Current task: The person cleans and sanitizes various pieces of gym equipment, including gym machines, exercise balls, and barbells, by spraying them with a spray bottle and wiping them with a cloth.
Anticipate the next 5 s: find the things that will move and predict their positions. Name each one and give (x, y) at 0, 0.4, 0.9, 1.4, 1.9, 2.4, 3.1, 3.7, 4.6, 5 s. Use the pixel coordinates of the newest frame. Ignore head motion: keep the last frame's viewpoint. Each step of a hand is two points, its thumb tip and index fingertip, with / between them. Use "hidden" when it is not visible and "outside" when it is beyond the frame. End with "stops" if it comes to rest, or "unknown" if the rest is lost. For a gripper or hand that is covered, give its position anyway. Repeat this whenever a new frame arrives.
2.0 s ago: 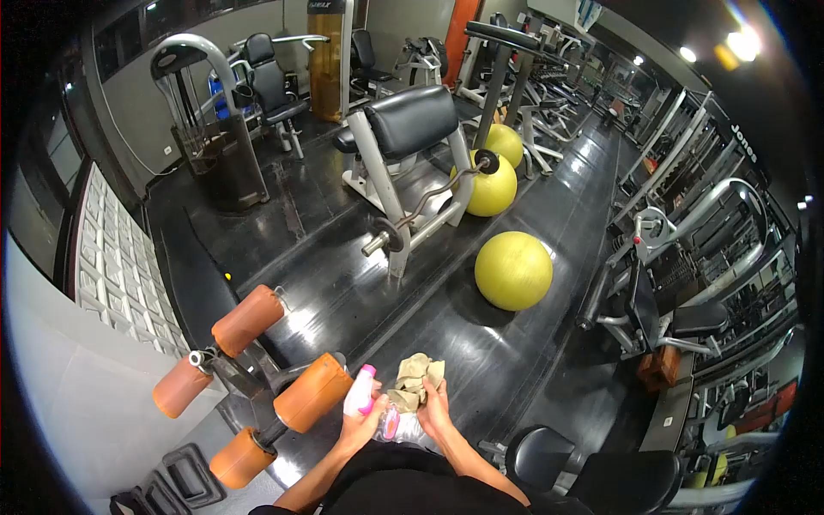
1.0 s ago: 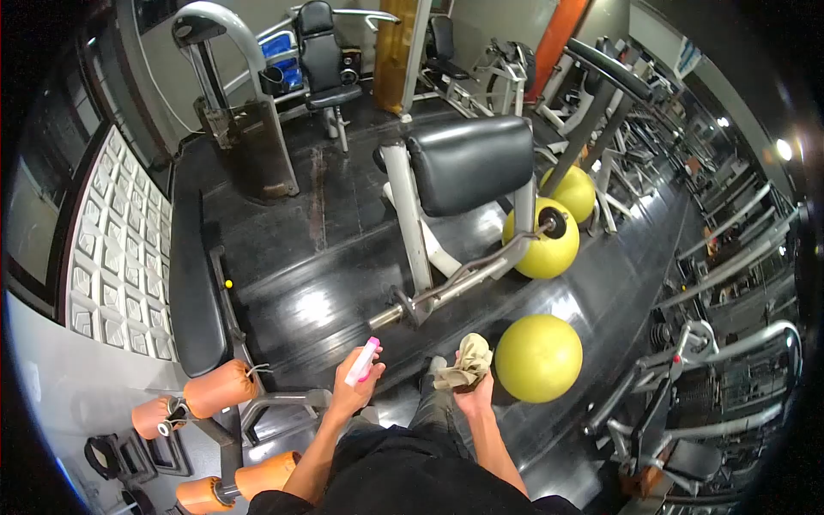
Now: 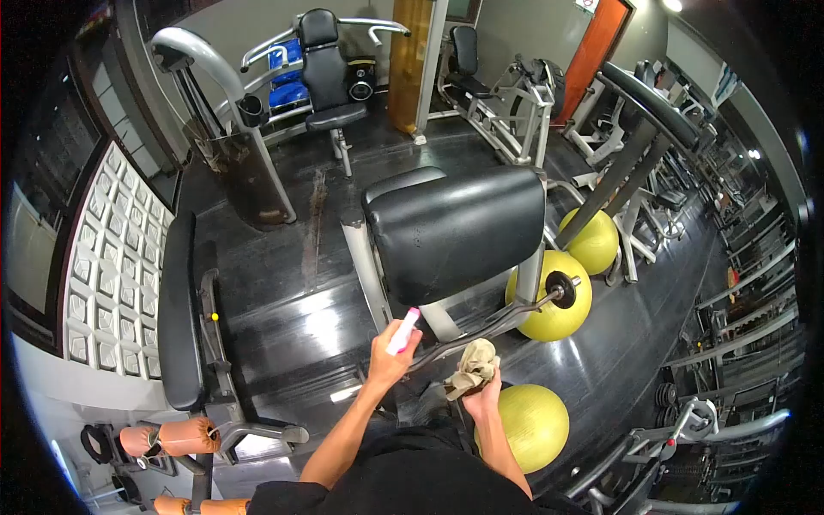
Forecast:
pink and white spray bottle: (400, 337) (397, 334) (392, 327) (399, 314) (403, 315) (411, 310) (419, 316) (436, 304) (400, 330) (395, 338)
beige cleaning cloth: (472, 368) (464, 273) (389, 226) (448, 200) (416, 203) (414, 209) (496, 182) (521, 178) (523, 171) (393, 216)
left hand: (419, 332)/(413, 331) (413, 321)/(409, 322) (398, 312)/(397, 313) (407, 298)/(405, 300) (413, 299)/(410, 300) (421, 298)/(418, 297) (430, 305)/(427, 306) (447, 293)/(444, 292) (408, 316)/(405, 316) (404, 324)/(401, 323)
right hand: (494, 362)/(477, 352) (461, 280)/(478, 265) (396, 240)/(389, 215) (455, 210)/(459, 195) (430, 207)/(421, 195) (429, 220)/(418, 204) (492, 194)/(508, 166) (525, 176)/(528, 163) (524, 175)/(528, 164) (406, 230)/(393, 211)

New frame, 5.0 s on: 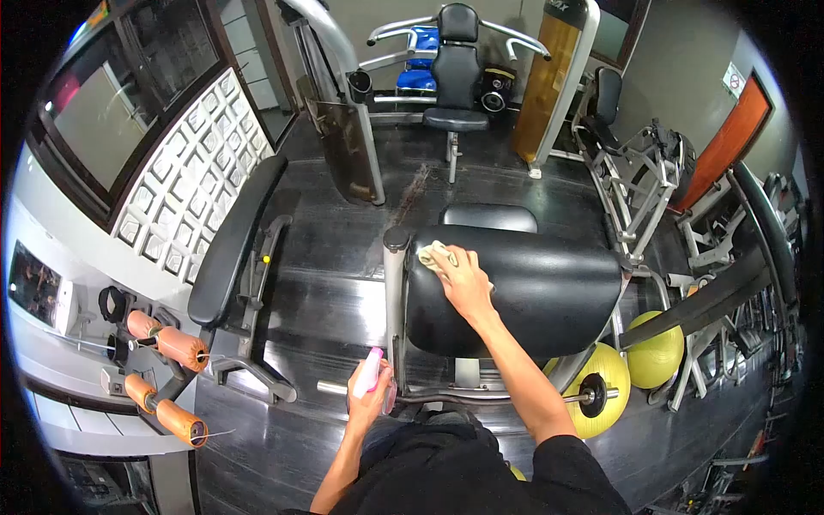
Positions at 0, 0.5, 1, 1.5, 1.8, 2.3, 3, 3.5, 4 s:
pink and white spray bottle: (372, 377) (370, 381) (379, 381) (373, 380) (370, 388) (361, 397) (385, 381) (377, 385) (413, 384)
beige cleaning cloth: (435, 256) (438, 250) (411, 289) (408, 277) (406, 278) (450, 260) (443, 280) (515, 271) (595, 275)
left hand: (388, 369)/(386, 366) (385, 375)/(383, 371) (397, 379)/(394, 375) (388, 373)/(387, 371) (384, 379)/(383, 376) (376, 388)/(374, 384) (403, 376)/(401, 371) (396, 380)/(394, 377) (431, 377)/(430, 373)
right hand: (444, 275)/(435, 251) (446, 263)/(438, 242) (423, 297)/(406, 282) (423, 290)/(406, 281) (419, 283)/(403, 269) (461, 271)/(457, 254) (452, 301)/(445, 285) (511, 283)/(522, 272) (590, 292)/(600, 265)

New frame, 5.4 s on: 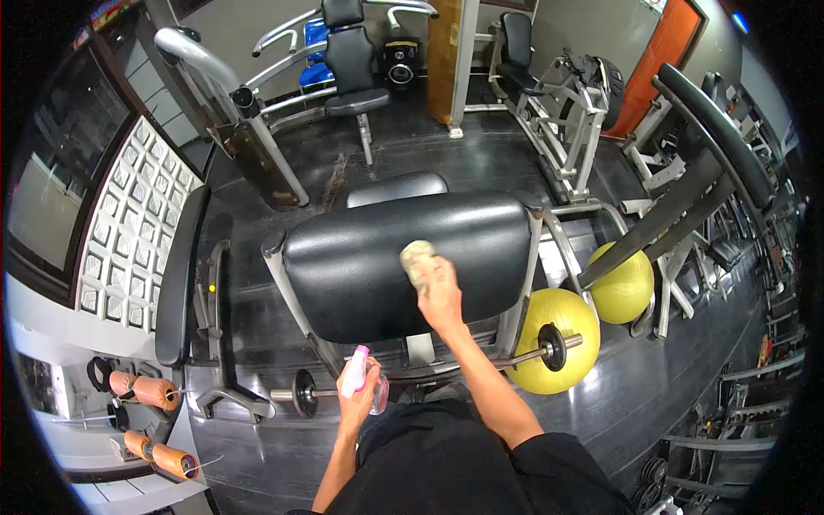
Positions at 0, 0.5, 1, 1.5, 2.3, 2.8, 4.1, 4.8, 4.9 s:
pink and white spray bottle: (360, 376) (343, 384) (333, 389) (312, 397) (279, 416) (284, 395) (298, 404) (294, 414) (296, 413)
beige cleaning cloth: (417, 263) (449, 238) (367, 271) (356, 293) (301, 271) (357, 364) (308, 287) (317, 343) (295, 310)
left hand: (377, 367)/(374, 364) (359, 374)/(358, 371) (348, 382)/(347, 376) (326, 389)/(323, 383) (289, 407)/(288, 404) (297, 393)/(295, 389) (310, 395)/(306, 391) (303, 404)/(300, 400) (305, 404)/(301, 400)
right hand: (430, 283)/(426, 260) (456, 258)/(453, 233) (386, 290)/(377, 270) (368, 308)/(364, 294) (320, 287)/(298, 269) (368, 372)/(355, 354) (326, 303)/(304, 290) (329, 346)/(320, 343) (307, 313)/(293, 312)

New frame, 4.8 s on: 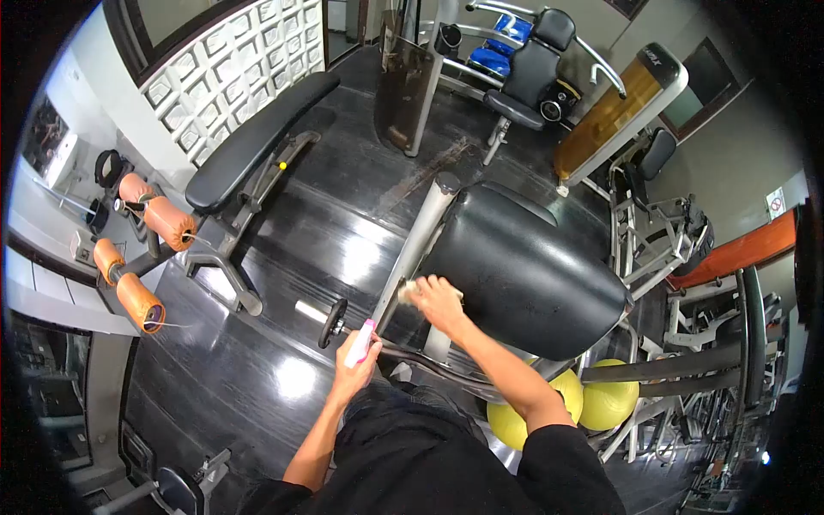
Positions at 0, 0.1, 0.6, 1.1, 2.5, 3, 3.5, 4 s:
pink and white spray bottle: (360, 348) (362, 347) (370, 350) (379, 346) (392, 347) (384, 347) (403, 354) (421, 361)
beige cleaning cloth: (411, 292) (425, 253) (430, 280) (432, 301) (492, 259) (477, 329) (474, 334) (503, 297)
left hand: (379, 344)/(376, 338) (379, 344)/(376, 338) (386, 347)/(383, 340) (400, 344)/(397, 341) (410, 343)/(408, 338) (401, 344)/(400, 341) (423, 352)/(421, 350) (441, 361)/(437, 358)
right hand: (421, 302)/(412, 294) (434, 263)/(421, 254) (406, 288)/(406, 282) (436, 309)/(430, 303) (505, 267)/(497, 257) (488, 337)/(478, 334) (481, 343)/(472, 338) (510, 312)/(505, 302)

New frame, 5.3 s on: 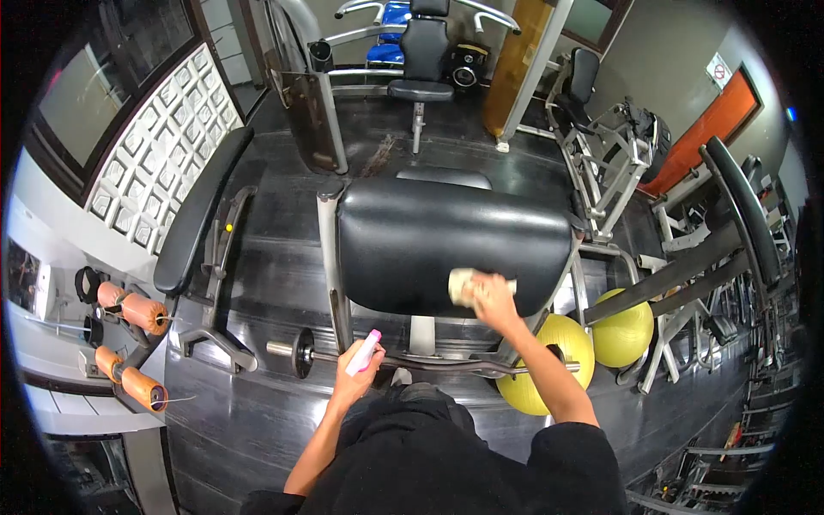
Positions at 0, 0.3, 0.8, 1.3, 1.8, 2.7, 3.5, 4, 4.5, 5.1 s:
pink and white spray bottle: (364, 357) (369, 357) (370, 355) (365, 361) (353, 377) (401, 378) (441, 375) (439, 384) (442, 381) (455, 374)
beige cleaning cloth: (465, 287) (471, 276) (473, 317) (476, 292) (506, 235) (514, 247) (500, 311) (510, 266) (518, 260) (532, 264)
left hand: (381, 354)/(379, 351) (387, 354)/(385, 351) (388, 353)/(386, 350) (384, 358)/(382, 355) (373, 374)/(371, 371) (419, 370)/(416, 367) (454, 365)/(451, 361) (452, 372)/(447, 368) (453, 370)/(449, 366) (471, 365)/(467, 358)
right hand: (476, 298)/(468, 291) (487, 282)/(476, 276) (487, 319)/(478, 318) (490, 306)/(481, 294) (513, 248)/(517, 232) (519, 267)/(518, 248) (511, 314)/(501, 310) (520, 280)/(511, 272) (531, 266)/(524, 258) (548, 267)/(539, 262)

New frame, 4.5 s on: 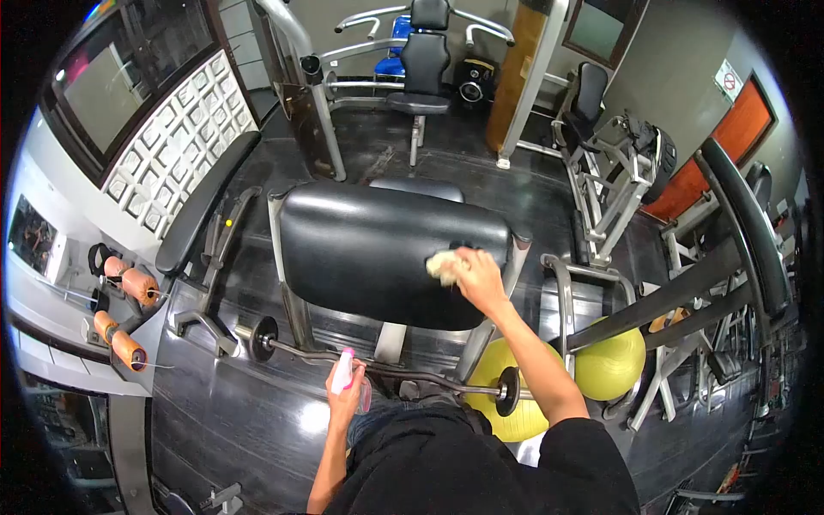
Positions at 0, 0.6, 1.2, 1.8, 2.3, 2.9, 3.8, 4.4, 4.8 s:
pink and white spray bottle: (348, 376) (360, 371) (356, 371) (357, 373) (354, 368) (348, 372) (269, 360) (223, 298) (226, 279)
beige cleaning cloth: (443, 267) (463, 273) (480, 297) (486, 319) (508, 275) (466, 337) (399, 333) (315, 338) (313, 344)
left hand: (361, 368)/(358, 363) (378, 367)/(376, 359) (373, 365)/(371, 358) (371, 366)/(370, 360) (370, 363)/(368, 356) (362, 365)/(360, 358) (280, 355)/(279, 351) (232, 295)/(232, 295) (233, 274)/(233, 274)
right hand: (459, 274)/(449, 265) (483, 278)/(470, 270) (491, 310)/(487, 293) (489, 321)/(500, 317) (507, 277)/(516, 273) (486, 325)/(480, 323) (408, 325)/(401, 323) (323, 331)/(312, 328) (315, 335)/(320, 332)

